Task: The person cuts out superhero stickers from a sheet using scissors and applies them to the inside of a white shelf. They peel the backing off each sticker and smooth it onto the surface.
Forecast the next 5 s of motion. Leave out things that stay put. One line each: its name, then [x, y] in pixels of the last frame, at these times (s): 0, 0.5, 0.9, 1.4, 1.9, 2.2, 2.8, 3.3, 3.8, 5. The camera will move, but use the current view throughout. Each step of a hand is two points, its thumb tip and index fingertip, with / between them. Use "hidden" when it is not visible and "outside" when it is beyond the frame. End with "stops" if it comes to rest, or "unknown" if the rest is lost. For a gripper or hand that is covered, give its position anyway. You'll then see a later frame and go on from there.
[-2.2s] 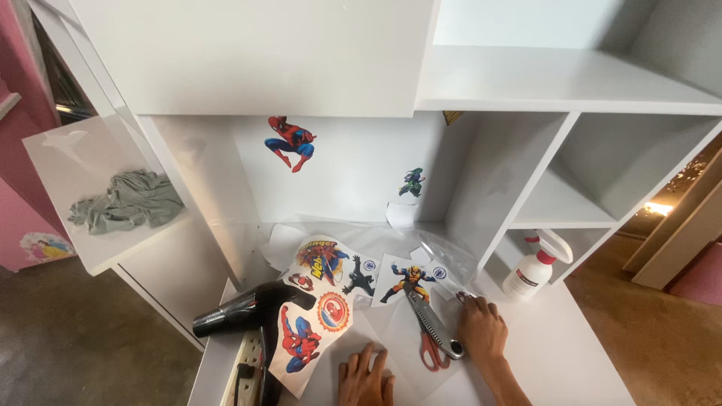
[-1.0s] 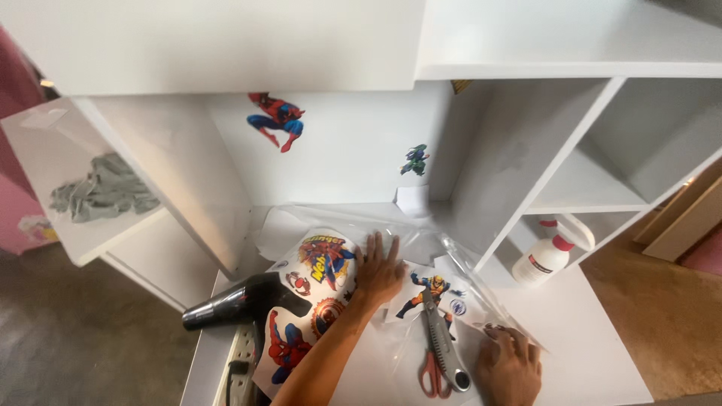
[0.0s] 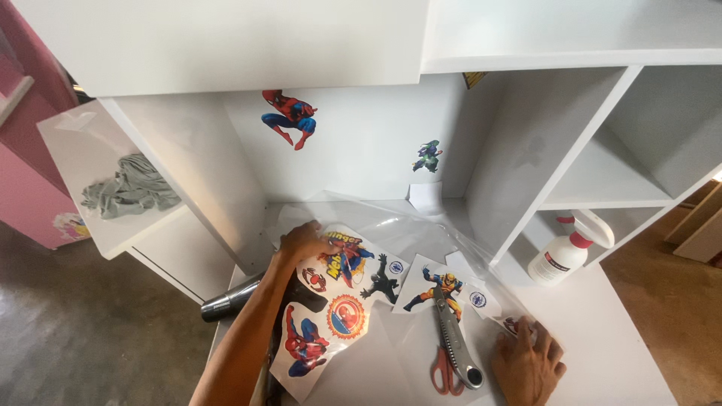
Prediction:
large Spider-Man sticker sheet: [338, 293] [326, 279] [295, 269] [333, 352] [345, 360] [334, 333] [304, 330] [317, 326] [358, 308] [371, 279]
left hand: [342, 250]/[318, 230] [319, 218]/[312, 213] [319, 206]/[324, 196] [349, 317]/[342, 311] [346, 302]/[343, 294] [309, 300]/[323, 284] [303, 258]/[309, 235] [335, 229]/[343, 218] [312, 254]/[325, 241] [343, 329]/[346, 314]
right hand: [499, 340]/[522, 318] [499, 340]/[520, 317] [498, 339]/[518, 317] [516, 340]/[518, 322] [429, 265]/[442, 231] [409, 228]/[427, 205] [401, 253]/[398, 236] [410, 298]/[387, 262] [428, 285]/[454, 304] [416, 286]/[416, 280]

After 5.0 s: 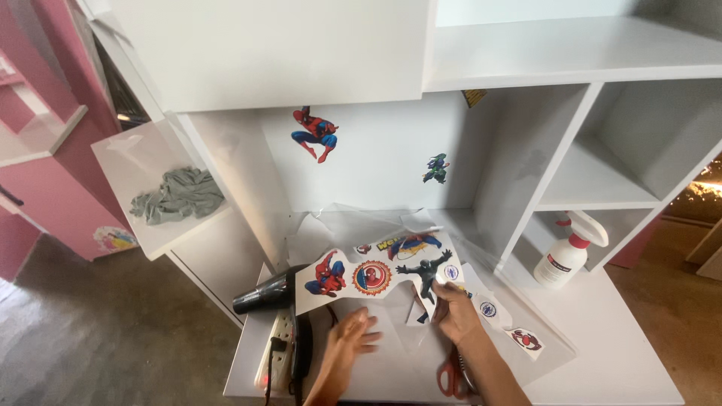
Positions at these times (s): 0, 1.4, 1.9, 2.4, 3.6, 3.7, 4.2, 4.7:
large Spider-Man sticker sheet: [389, 268] hidden hidden hidden [373, 270] [368, 273] [378, 269] [389, 298]
blue spider logo sticker: [487, 309] [487, 309] [487, 309] [487, 309] [503, 319] [511, 314] [526, 317] [400, 233]
red spider emblem sticker: [525, 339] [525, 339] [525, 339] [525, 339] [537, 355] [539, 354] [548, 364] [443, 246]
right hand: [430, 283]/[430, 279] [410, 280]/[403, 247] [381, 270]/[378, 247] [539, 340]/[537, 317] [538, 357]/[542, 344] [539, 355]/[541, 347] [547, 361]/[555, 359] [443, 248]/[441, 251]

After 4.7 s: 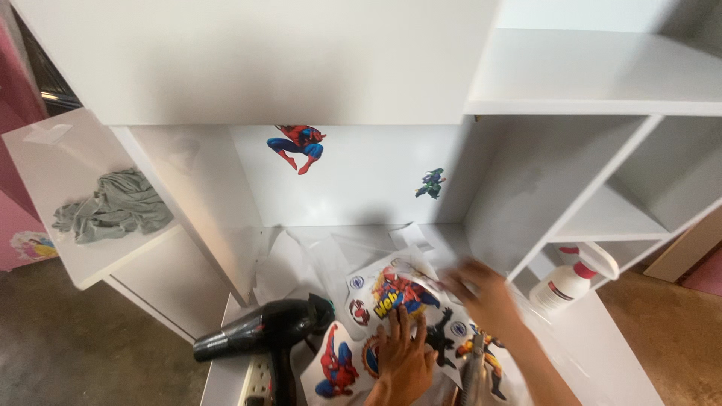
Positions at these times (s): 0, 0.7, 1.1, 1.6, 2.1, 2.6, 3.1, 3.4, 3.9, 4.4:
large Spider-Man sticker sheet: [378, 327] [402, 304] stops
blue spider logo sticker: [400, 266] [334, 211] [334, 194] [331, 196] [334, 193] [336, 195] [343, 211] [352, 211] [360, 212] [348, 215]
red spider emblem sticker: [451, 282] [366, 205] [366, 199] [365, 203] [363, 202] [366, 204] [377, 215] stops
left hand: [437, 351]/[422, 314] [366, 232]/[357, 214] [357, 222]/[349, 207] [370, 234]/[350, 206] [371, 236]/[350, 209] [360, 217]/[348, 208] [357, 215]/[358, 221] [363, 218]/[364, 226] [363, 219]/[364, 221] [352, 221]/[354, 226]
right hand: [447, 282]/[444, 283] [371, 201]/[370, 203] [379, 201]/[374, 193] [376, 202]/[375, 199] [370, 200]/[370, 197] [370, 201]/[371, 200] [381, 210]/[379, 206] [364, 211]/[363, 213] [375, 204]/[374, 205] [399, 236]/[395, 227]

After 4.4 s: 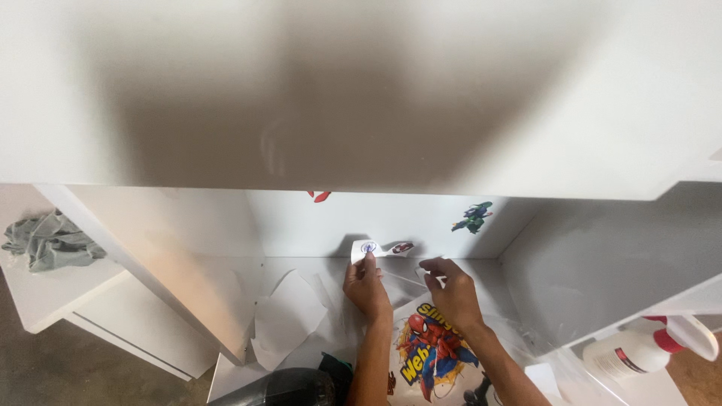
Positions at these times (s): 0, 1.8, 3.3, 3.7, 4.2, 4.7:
blue spider logo sticker: [367, 248] outside outside outside outside outside
red spider emblem sticker: [400, 248] outside outside outside outside outside
left hand: [370, 254]/[372, 260] outside outside outside outside outside
right hand: [427, 277]/[423, 265] outside outside outside outside outside

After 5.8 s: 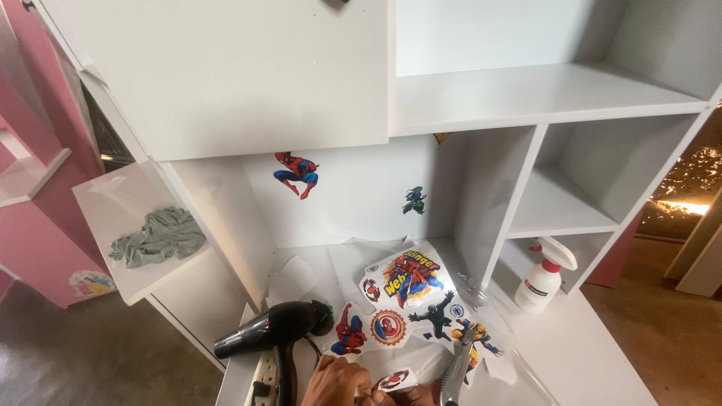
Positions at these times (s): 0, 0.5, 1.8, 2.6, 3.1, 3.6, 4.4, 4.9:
blue spider logo sticker: [361, 370] [365, 359] [309, 325] [308, 311] [310, 308] [309, 310] [343, 314] [355, 317]
red spider emblem sticker: [395, 379] [417, 358] [339, 290] [322, 306] [323, 311] [324, 307] [372, 321] [390, 326]
red-handled scissors: hidden hidden [451, 387] [451, 390] [439, 393] [396, 390] [374, 355] [381, 360]
left hand: [362, 398]/[364, 397] [387, 391]/[378, 363] [329, 324]/[331, 322] [328, 315]/[339, 318] [332, 311]/[341, 314] [331, 311]/[341, 314] [365, 320]/[370, 323] [375, 325]/[376, 328]
right hand: [374, 390]/[374, 382] [394, 369]/[393, 363] outside/[424, 389] [448, 395]/[445, 391] [434, 405]/[421, 397] [400, 394]/[384, 392] [372, 385]/[365, 370] [377, 383]/[371, 372]

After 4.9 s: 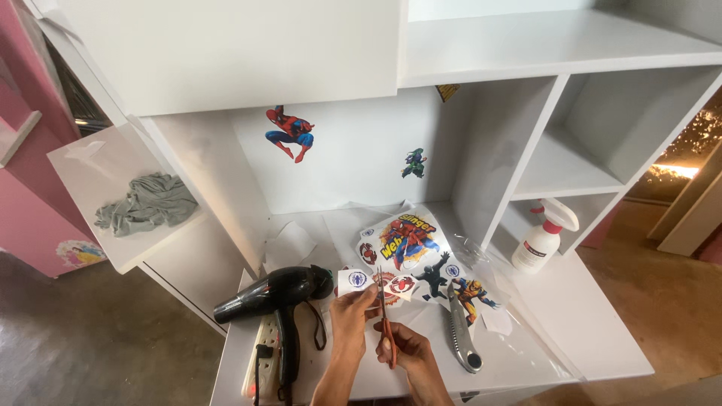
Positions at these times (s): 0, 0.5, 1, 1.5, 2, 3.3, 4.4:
blue spider logo sticker: [357, 279] [354, 285] [340, 292] [346, 290] [339, 212] [356, 196] [343, 202]
red spider emblem sticker: [402, 285] [381, 304] [381, 304] [381, 304] [381, 304] hidden hidden
red-handled scissors: [385, 319] [383, 328] [417, 331] [415, 331] [415, 332] hidden hidden
left hand: [377, 286]/[378, 289] [374, 293]/[375, 297] [352, 300]/[358, 303] [358, 297]/[362, 297] [351, 218]/[359, 223] [349, 200]/[351, 203] [336, 201]/[332, 204]
right hand: [380, 340]/[373, 330] [377, 350]/[372, 338] [414, 352]/[424, 338] [418, 342]/[419, 341] [417, 344]/[419, 328] [366, 192]/[365, 193] [355, 202]/[358, 204]

